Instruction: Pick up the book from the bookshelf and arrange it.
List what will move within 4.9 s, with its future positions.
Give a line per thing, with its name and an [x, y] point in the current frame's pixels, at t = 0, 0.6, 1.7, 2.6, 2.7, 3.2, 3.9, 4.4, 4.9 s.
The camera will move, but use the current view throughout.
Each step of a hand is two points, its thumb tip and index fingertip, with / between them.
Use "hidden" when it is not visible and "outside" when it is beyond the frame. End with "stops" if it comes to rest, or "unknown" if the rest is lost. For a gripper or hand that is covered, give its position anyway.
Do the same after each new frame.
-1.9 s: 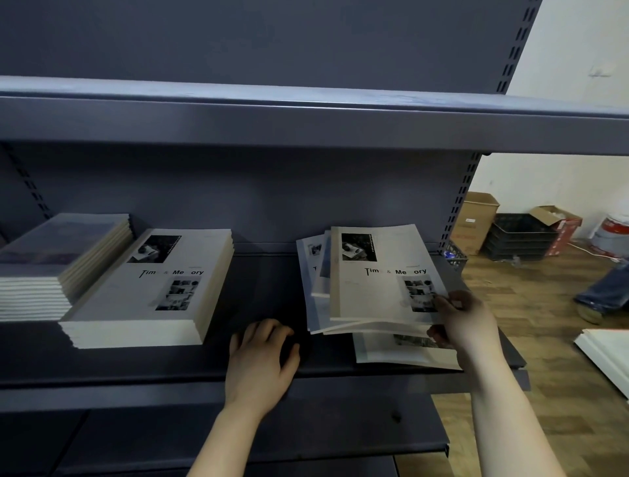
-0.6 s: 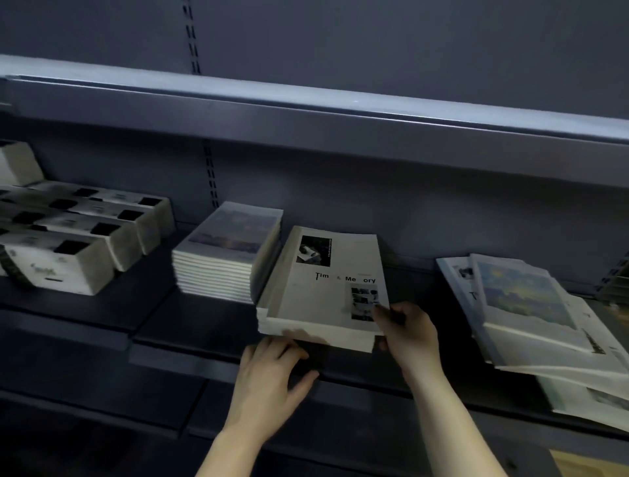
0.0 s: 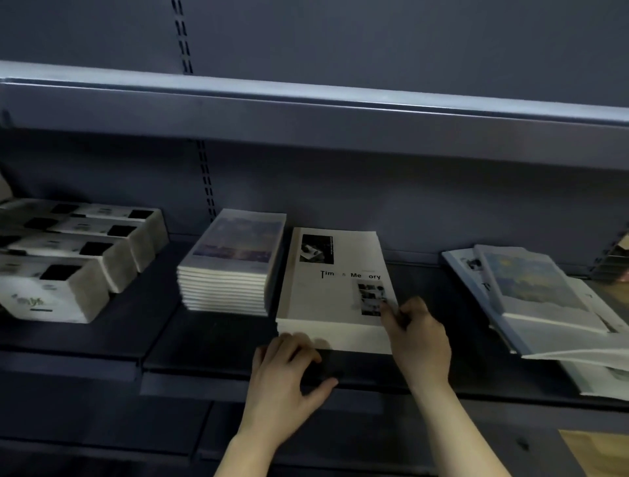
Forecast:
small notebook with blue lantern-sky cover: [536, 285] [536, 285] [546, 285] [570, 307] [565, 312] [538, 302] [329, 255] [256, 246] [240, 237]
left hand: [333, 381]/[317, 367] [360, 384]/[356, 377] [474, 357]/[462, 354] [502, 335]/[502, 348] [511, 328]/[509, 348] [512, 325]/[497, 325] [296, 274]/[293, 278] [203, 324]/[198, 336] [210, 331]/[208, 336]
right hand: [385, 305]/[398, 320] [401, 297]/[403, 314] [579, 299]/[600, 320] [613, 337]/[618, 333] [610, 343]/[612, 339] [579, 346]/[610, 349] [381, 292]/[368, 284] [290, 269]/[284, 266] [275, 259]/[269, 265]

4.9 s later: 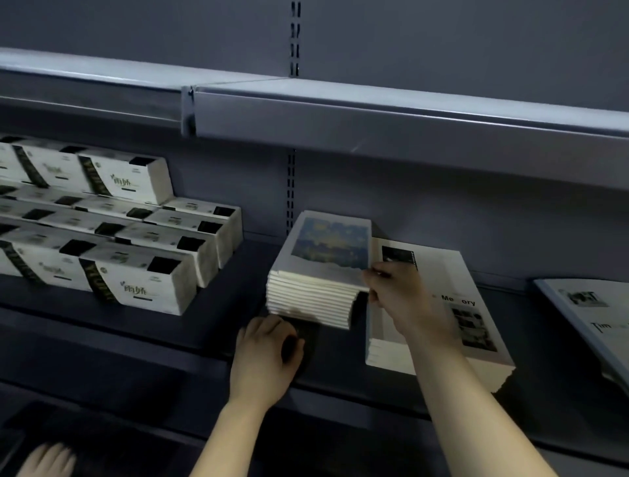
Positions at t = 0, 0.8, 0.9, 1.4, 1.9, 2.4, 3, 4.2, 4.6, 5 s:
white Time & Memory notebook with blue spine: [604, 325] [604, 325] [604, 325] [604, 325] [604, 325] [604, 325] [604, 325] [605, 342] [594, 341] [566, 305]
left hand: [299, 341]/[293, 344] [300, 342]/[293, 343] [300, 342]/[293, 343] [324, 341]/[318, 342] [464, 357]/[449, 342] [615, 417]/[592, 401] [598, 420]/[572, 407] [599, 422]/[567, 404] [608, 426]/[578, 404] [590, 381]/[570, 368]
right hand: [367, 273]/[361, 279] [361, 266]/[357, 268] [361, 267]/[356, 268] [385, 279]/[378, 272] [548, 325]/[536, 312] outside outside outside outside outside

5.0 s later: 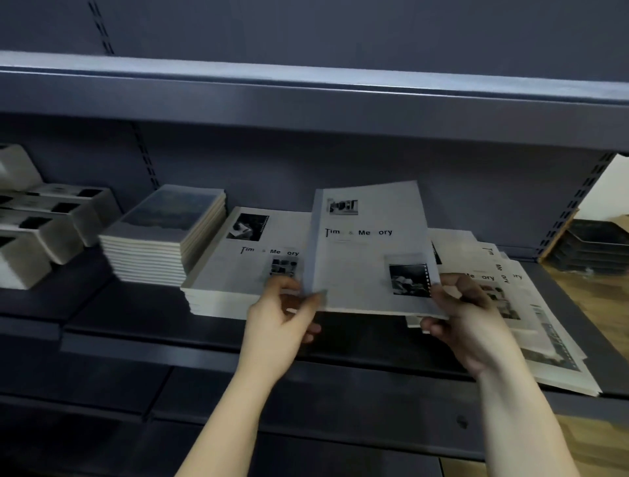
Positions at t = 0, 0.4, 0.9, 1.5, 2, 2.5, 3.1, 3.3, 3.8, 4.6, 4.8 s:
white Time & Memory notebook with blue spine: [371, 247] [306, 229] [264, 230] [269, 247] [264, 247] [261, 248] [260, 247] [260, 247] [252, 247] stops
white Time & Memory notebook with beige spine: [467, 270] [467, 270] [467, 270] [467, 270] [467, 270] [467, 270] [467, 270] [467, 270] [467, 270] [467, 270] [448, 277]
left hand: [318, 296]/[306, 288] [233, 283]/[212, 278] [182, 278]/[155, 283] [165, 306]/[170, 311] [174, 307]/[175, 311] [173, 309]/[174, 312] [173, 311]/[177, 309] [171, 313]/[179, 306] [170, 310]/[172, 289] [361, 316]/[359, 298] [379, 326]/[374, 309]
right hand: [429, 289]/[433, 284] [342, 294]/[347, 273] [298, 277]/[296, 252] [299, 267]/[302, 261] [295, 272]/[297, 267] [293, 273]/[304, 262] [295, 272]/[303, 263] [294, 273]/[304, 265] [300, 271]/[300, 270] [499, 298]/[512, 308] [497, 301]/[518, 327]

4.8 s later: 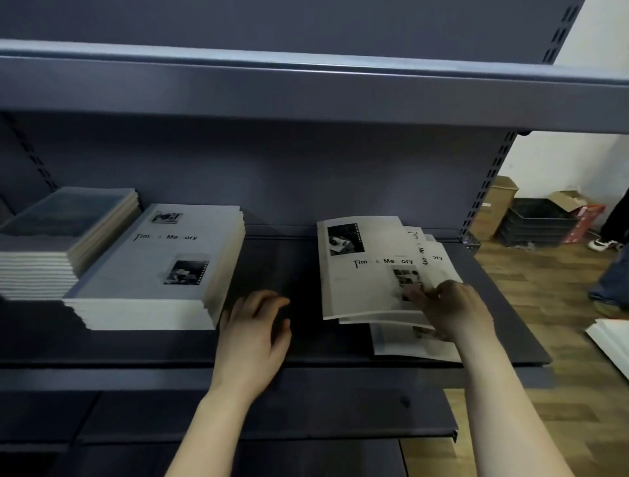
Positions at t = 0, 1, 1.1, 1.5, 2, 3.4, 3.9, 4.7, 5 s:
white Time & Memory notebook with beige spine: [372, 264] [372, 262] [368, 261] [314, 250] [212, 247] [162, 249] stops
left hand: [285, 323]/[285, 305] [297, 333]/[293, 319] [289, 331]/[287, 315] [240, 344]/[242, 327] [118, 363]/[114, 347] [96, 353]/[86, 349] [103, 355]/[89, 350] [230, 361]/[238, 353] [266, 346]/[268, 340]
right hand: [406, 285]/[429, 308] [424, 281]/[424, 282] [422, 280]/[421, 281] [369, 278]/[370, 276] [256, 274]/[251, 270] [195, 270]/[213, 253] [190, 271]/[205, 272] [386, 285]/[387, 285] [402, 285]/[430, 292]

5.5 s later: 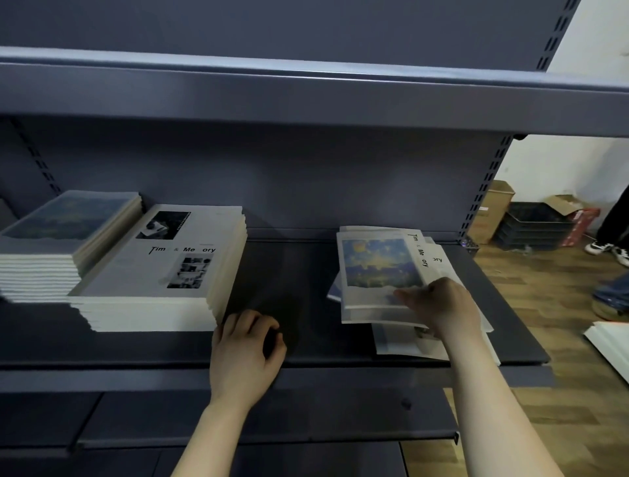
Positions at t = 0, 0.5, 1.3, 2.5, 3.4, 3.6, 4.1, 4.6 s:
small notebook with blue lantern-sky cover: [381, 267] [386, 263] [325, 253] [106, 235] [68, 221] [74, 220] [69, 219] [75, 218]
left hand: [276, 337]/[272, 334] [276, 337]/[272, 334] [255, 341]/[257, 335] [55, 341]/[68, 336] [58, 339]/[58, 324] [59, 338]/[60, 323] stops
right hand: [391, 290]/[417, 309] [397, 292]/[408, 296] [360, 277]/[363, 267] [102, 249]/[103, 261] [66, 234]/[69, 249] [68, 240]/[75, 255] [51, 243]/[58, 251] [61, 243]/[78, 246]

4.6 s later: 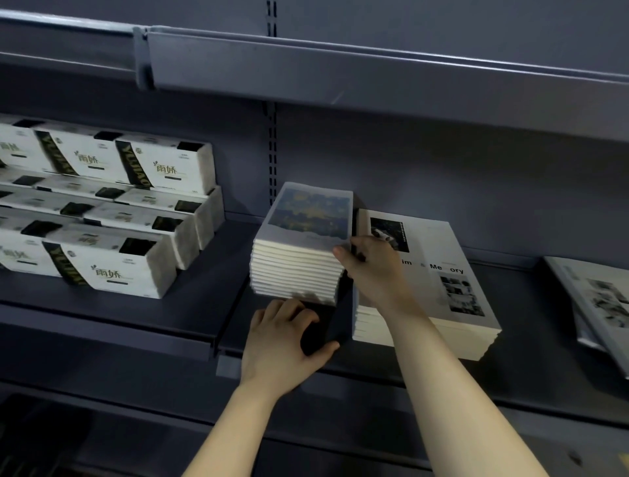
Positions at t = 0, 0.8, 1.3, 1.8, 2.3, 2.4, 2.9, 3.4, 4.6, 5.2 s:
white notebook with vertical title and photo collage: [609, 307] [609, 307] [609, 307] [609, 307] [609, 307] [617, 319] [611, 321] [619, 317] [464, 266] [418, 260]
left hand: [336, 342]/[316, 323] [324, 337]/[314, 328] [425, 326]/[410, 299] [605, 371]/[575, 346] [622, 397]/[589, 379] [622, 395]/[589, 378] [613, 388]/[583, 373] [619, 388]/[592, 362] [537, 346]/[489, 299] [341, 317]/[345, 309]
right hand: [335, 246]/[338, 250] [344, 241]/[342, 246] [495, 278]/[481, 269] outside outside outside outside outside [604, 339]/[584, 324] [512, 298]/[509, 297]

